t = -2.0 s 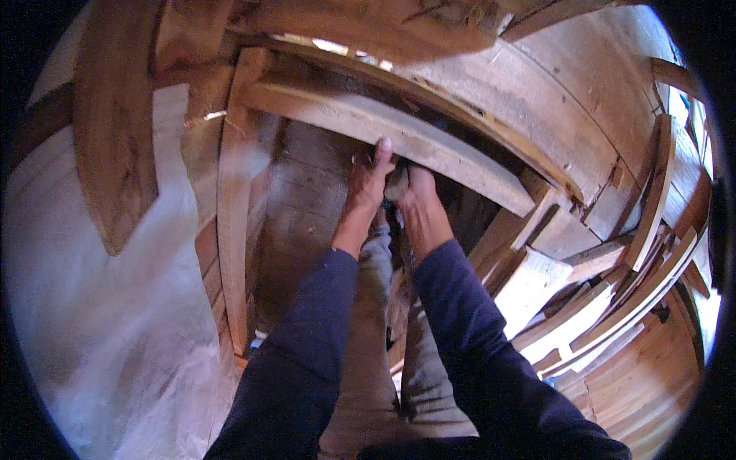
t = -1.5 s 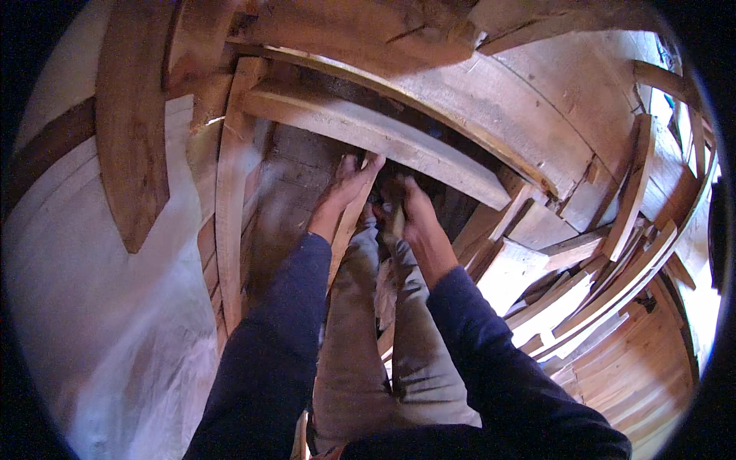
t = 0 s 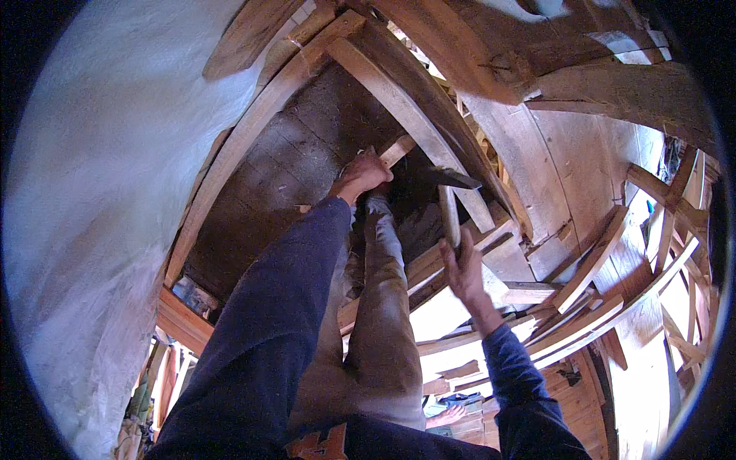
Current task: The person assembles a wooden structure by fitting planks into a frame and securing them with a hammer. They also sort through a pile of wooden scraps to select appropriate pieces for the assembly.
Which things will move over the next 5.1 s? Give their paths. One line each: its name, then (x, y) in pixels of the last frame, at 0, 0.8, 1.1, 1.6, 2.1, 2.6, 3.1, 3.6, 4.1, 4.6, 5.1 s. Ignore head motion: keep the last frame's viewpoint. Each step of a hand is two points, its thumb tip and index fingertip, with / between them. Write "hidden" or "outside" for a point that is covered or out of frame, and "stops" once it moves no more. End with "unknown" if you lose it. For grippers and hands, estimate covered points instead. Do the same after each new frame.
long narrow wooden beam: (354, 182) (328, 208) (329, 211) (324, 212) (305, 241) (309, 237) (332, 217) (344, 201) (357, 202) stops
hammer with wooden handle: (450, 213) (404, 201) (405, 185) (396, 180) (448, 174) (420, 189) (400, 190) (407, 199) (430, 246) (442, 219) (413, 188)
left hand: (385, 178)/(370, 150) (344, 214)/(335, 190) (344, 217)/(335, 195) (341, 213)/(330, 193) (364, 209)/(358, 194) (355, 213)/(346, 192) (337, 227)/(327, 200) (362, 206)/(337, 187) (415, 135)/(403, 138) (416, 130)/(411, 138) (396, 103)/(411, 138)
right hand: (445, 243)/(453, 234) (391, 188)/(393, 189) (386, 184)/(389, 186) (383, 190)/(386, 188) (429, 186)/(427, 189) (408, 181)/(411, 188) (386, 200)/(389, 197) (393, 218)/(394, 213) (412, 268)/(415, 263) (420, 246)/(439, 234) (409, 221)/(427, 195)

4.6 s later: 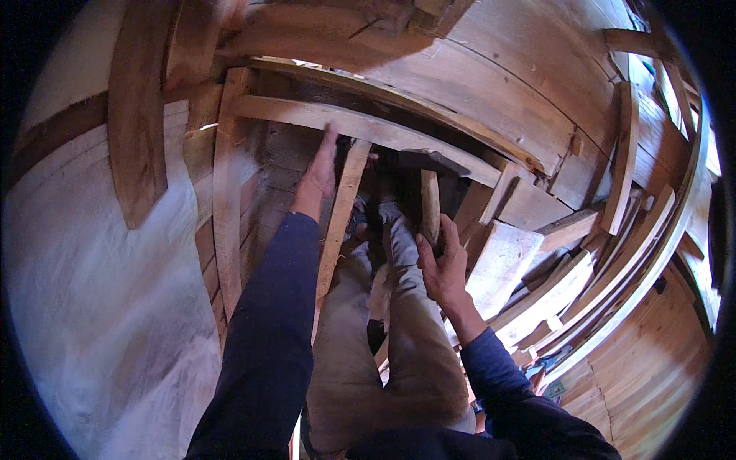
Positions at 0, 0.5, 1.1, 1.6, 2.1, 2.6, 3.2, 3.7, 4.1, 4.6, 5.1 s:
long narrow wooden beam: (335, 232) (335, 232) (336, 231) (338, 237) (322, 241) (332, 243) (337, 233) stops
hammer with wooden handle: (430, 201) (384, 188) (401, 208) (390, 212) (405, 228) (333, 177) (407, 235) (385, 195) (386, 200) (413, 249) (428, 275)
left hand: (356, 131)/(364, 138) (323, 120)/(365, 138) (360, 127)/(335, 143) (367, 148)/(343, 141) (313, 195)/(317, 198) (337, 203)/(341, 196) (330, 174)/(339, 185) (326, 124)/(316, 139) (331, 124)/(315, 143) (345, 145)/(321, 135) (422, 164)/(438, 136)
right hand: (420, 240)/(435, 217) (398, 220)/(401, 188) (390, 215)/(391, 219) (383, 209)/(380, 214) (402, 257)/(405, 239) (345, 205)/(351, 175) (395, 264)/(395, 255) (378, 199)/(378, 197) (376, 201)/(372, 197) (403, 267)/(403, 262) (422, 305)/(417, 294)

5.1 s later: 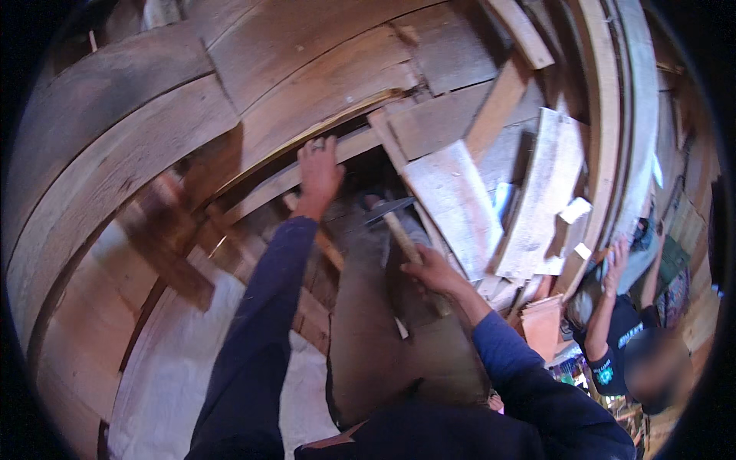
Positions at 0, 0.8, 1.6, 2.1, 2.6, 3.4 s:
hammer with wooden handle: (404, 239) (366, 200) (360, 182) (363, 179) (358, 178) (346, 186)
left hand: (342, 166)/(334, 139) (264, 198)/(294, 189) (268, 200)/(286, 192) (266, 200)/(284, 195) (267, 198)/(284, 196) (270, 199)/(290, 198)
right hand: (406, 267)/(407, 257) (358, 209)/(363, 211) (342, 186)/(345, 189) (348, 183)/(360, 183) (354, 185)/(358, 176) (352, 195)/(352, 186)

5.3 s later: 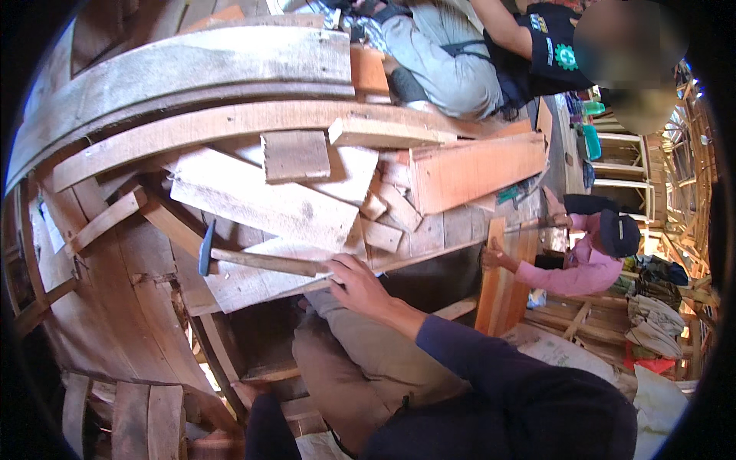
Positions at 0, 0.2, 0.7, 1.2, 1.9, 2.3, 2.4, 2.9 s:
left hand: (244, 383)/(241, 369) (230, 377)/(241, 370) (229, 386)/(250, 383) (233, 376)/(249, 380) (236, 358)/(238, 364) (236, 374)/(229, 369) (228, 372)/(223, 366) (231, 322)/(227, 329)
right hand: (333, 283)/(327, 263) (371, 244)/(368, 229) (371, 82)/(368, 79) (353, 12)/(352, 6) (332, 50)/(340, 36) (339, 140)/(343, 123) (336, 171)/(339, 149) (340, 302)/(334, 286)

